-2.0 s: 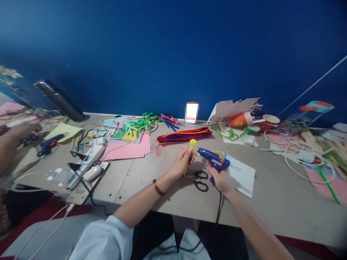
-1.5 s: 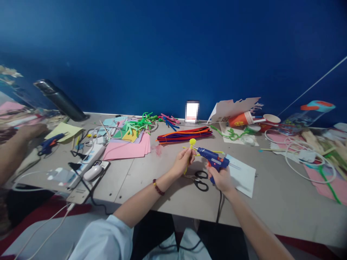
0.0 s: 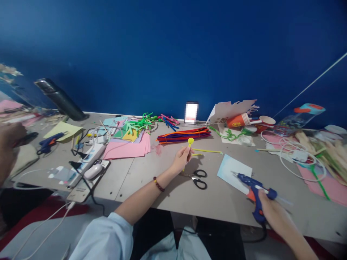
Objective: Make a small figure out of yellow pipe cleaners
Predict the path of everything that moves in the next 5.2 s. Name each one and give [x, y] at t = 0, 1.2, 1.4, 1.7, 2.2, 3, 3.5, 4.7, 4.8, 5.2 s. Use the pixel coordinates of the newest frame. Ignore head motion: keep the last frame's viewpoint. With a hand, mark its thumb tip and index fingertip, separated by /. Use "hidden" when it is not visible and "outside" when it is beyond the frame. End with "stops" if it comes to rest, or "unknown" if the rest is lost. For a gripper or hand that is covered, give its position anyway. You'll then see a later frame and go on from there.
yellow pipe cleaner figure with round head: [190, 145] [180, 139] [180, 138] [181, 139] [188, 142] [193, 146] [190, 145] [192, 146] stops
short yellow pipe cleaner piece: [197, 155] [197, 155] [197, 155] [190, 158] [197, 150] [194, 147] stops
left hand: [190, 146]/[193, 153] [180, 139]/[184, 145] [181, 139]/[184, 145] [182, 140]/[185, 146] [187, 144]/[189, 150] [193, 148]/[194, 155] [190, 146]/[193, 152] [193, 149]/[194, 152] stops

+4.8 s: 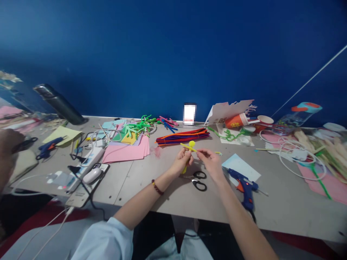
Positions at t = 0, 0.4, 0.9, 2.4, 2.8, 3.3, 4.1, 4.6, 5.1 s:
left hand: [192, 150]/[191, 153] [193, 151]/[191, 153] [195, 153]/[190, 153] [193, 151]/[190, 156] [192, 150]/[189, 153] [187, 147]/[185, 149] [195, 154]/[191, 152] stops

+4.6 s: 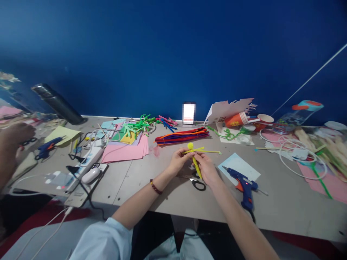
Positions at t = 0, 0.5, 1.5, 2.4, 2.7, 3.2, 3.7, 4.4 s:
left hand: [194, 153]/[191, 152] [193, 152]/[191, 153] [193, 152]/[191, 155] [194, 153]/[190, 156] [194, 153]/[189, 157] [193, 153]/[190, 157] [195, 157]/[196, 153] [192, 153]/[189, 158]

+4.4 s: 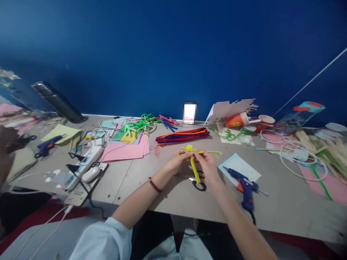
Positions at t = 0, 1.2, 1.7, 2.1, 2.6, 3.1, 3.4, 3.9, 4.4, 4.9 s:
yellow pipe cleaner figure with round head: [191, 155] [193, 151] [191, 150] [185, 152] [185, 152] [182, 152] [184, 151] [186, 152] [187, 155] [188, 155]
short yellow pipe cleaner piece: [194, 152] [193, 150] [192, 151] [181, 148] [181, 149] [183, 150] [187, 149] [190, 152] [190, 156] [190, 155]
left hand: [193, 153]/[190, 158] [190, 149]/[189, 143] [188, 147]/[189, 143] [182, 144]/[182, 141] [182, 144]/[182, 141] [184, 145]/[182, 142] [186, 146]/[185, 144] [188, 148]/[187, 144] [192, 151]/[191, 148] [191, 150]/[190, 147]

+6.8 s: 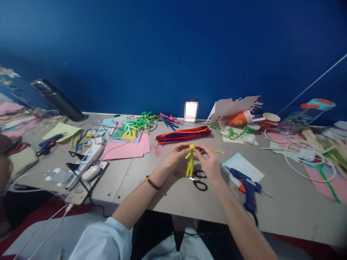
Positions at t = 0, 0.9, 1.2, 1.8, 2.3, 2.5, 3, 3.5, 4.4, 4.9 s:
left hand: [192, 150]/[191, 145] [191, 149]/[191, 147] [190, 150]/[192, 148] [190, 151]/[191, 149] [189, 151]/[190, 150] [188, 151]/[190, 150] [188, 151]/[190, 151] [189, 151]/[190, 151] [196, 152]/[193, 151] [195, 151]/[195, 153]

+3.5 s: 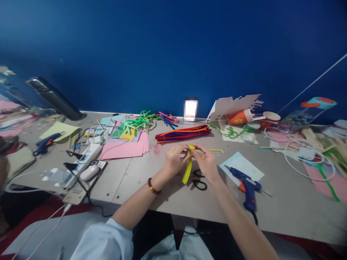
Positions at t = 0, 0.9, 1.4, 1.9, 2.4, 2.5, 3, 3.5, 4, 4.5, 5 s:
left hand: [189, 151]/[190, 150] [196, 152]/[193, 150] [195, 151]/[195, 153] [195, 151]/[194, 152] [195, 151]/[194, 155] [195, 151]/[194, 155] [194, 150]/[194, 153] [192, 147]/[193, 151] [195, 151]/[194, 153] stops
right hand: [192, 150]/[191, 145] [198, 146]/[197, 143] [197, 147]/[195, 144] [197, 148]/[195, 145] [198, 149]/[196, 144] [199, 149]/[196, 145] [202, 146]/[196, 143] [196, 148]/[195, 144] stops

